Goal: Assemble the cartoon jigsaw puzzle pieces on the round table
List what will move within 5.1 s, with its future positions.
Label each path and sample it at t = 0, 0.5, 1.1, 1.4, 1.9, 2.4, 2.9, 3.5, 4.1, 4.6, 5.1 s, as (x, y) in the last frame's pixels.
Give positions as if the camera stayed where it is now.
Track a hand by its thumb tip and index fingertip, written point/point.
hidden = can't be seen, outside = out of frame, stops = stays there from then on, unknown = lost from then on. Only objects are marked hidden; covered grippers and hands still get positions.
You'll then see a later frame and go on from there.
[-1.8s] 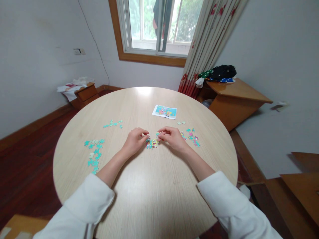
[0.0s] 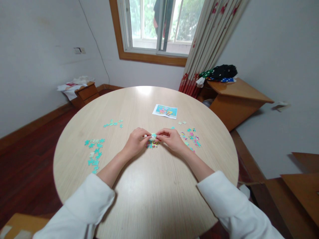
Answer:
turquoise and pale green puzzle piece: (154, 135) (154, 135) (155, 135) (155, 135) (154, 135) (154, 135) (154, 135) (148, 131) (150, 132) (154, 136) (158, 134)
left hand: (150, 136)/(151, 138) (150, 136)/(151, 138) (149, 136)/(151, 138) (151, 137)/(151, 139) (150, 137)/(151, 139) (150, 136)/(151, 138) (150, 136)/(151, 138) (145, 132)/(146, 133) (147, 134)/(148, 135) (150, 137)/(151, 139) (147, 134)/(148, 136)

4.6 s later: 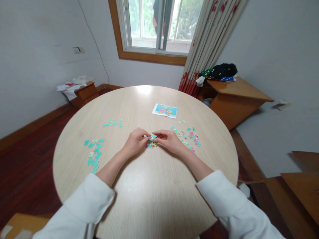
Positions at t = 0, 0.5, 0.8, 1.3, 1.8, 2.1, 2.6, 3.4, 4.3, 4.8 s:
turquoise and pale green puzzle piece: (153, 136) (157, 133) (158, 134) (158, 133) (158, 133) (158, 133) (158, 133) (148, 133) stops
left hand: (150, 137)/(150, 138) (146, 134)/(147, 135) (145, 132)/(146, 134) (142, 131)/(143, 132) (140, 132)/(143, 132) (145, 136)/(146, 136) (146, 139)/(147, 139) (144, 138)/(146, 140) (144, 138)/(148, 136) (144, 138)/(147, 136)
right hand: (153, 140)/(151, 135) (157, 137)/(154, 132) (157, 136)/(155, 132) (159, 135)/(155, 131) (158, 135)/(155, 131) (158, 135)/(155, 131) (158, 134)/(155, 130) (148, 135)/(146, 132) (148, 135)/(146, 133) (153, 132)/(149, 134)

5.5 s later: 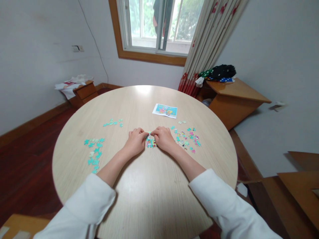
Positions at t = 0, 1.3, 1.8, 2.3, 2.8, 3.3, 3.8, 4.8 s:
turquoise patterned puzzle piece: hidden hidden hidden hidden hidden (175, 130) (174, 129) (172, 125)
right hand: (155, 134)/(150, 135) (181, 126)/(178, 126) (175, 132)/(177, 130) (175, 133)/(175, 132) (174, 133)/(174, 131) (174, 132)/(174, 131) (174, 132)/(175, 130) (170, 124)/(171, 127)

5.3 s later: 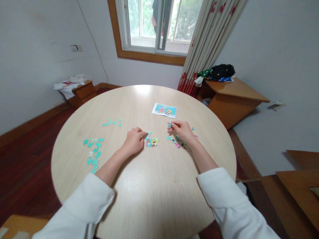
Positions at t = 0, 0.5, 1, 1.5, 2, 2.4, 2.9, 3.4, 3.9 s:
turquoise patterned puzzle piece: (169, 124) (165, 127) (150, 134) (150, 135) (149, 135) (150, 134) (156, 128) (149, 134) (149, 134)
left hand: (141, 138)/(148, 135) (141, 138)/(148, 135) (141, 138)/(148, 135) (141, 138)/(149, 135) (141, 138)/(149, 135) (145, 137)/(148, 135) (145, 137)/(147, 134) (147, 140)/(147, 136) (148, 140)/(147, 136)
right hand: (168, 123)/(168, 127) (166, 125)/(166, 127) (152, 134)/(151, 134) (150, 134)/(149, 135) (150, 135)/(149, 136) (151, 133)/(151, 134) (156, 128)/(157, 128) (151, 135)/(150, 136) (151, 135)/(151, 136)

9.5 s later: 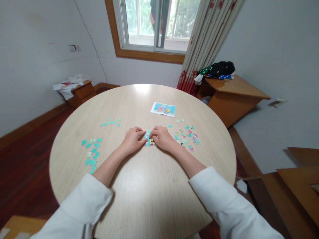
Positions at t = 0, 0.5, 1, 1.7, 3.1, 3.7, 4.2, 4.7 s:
right hand: (154, 135)/(149, 139) (153, 136)/(149, 139) (164, 128)/(159, 128) (184, 122)/(181, 122) (182, 122)/(183, 119) (181, 122)/(184, 119) (183, 123)/(183, 121) (183, 123)/(183, 122)

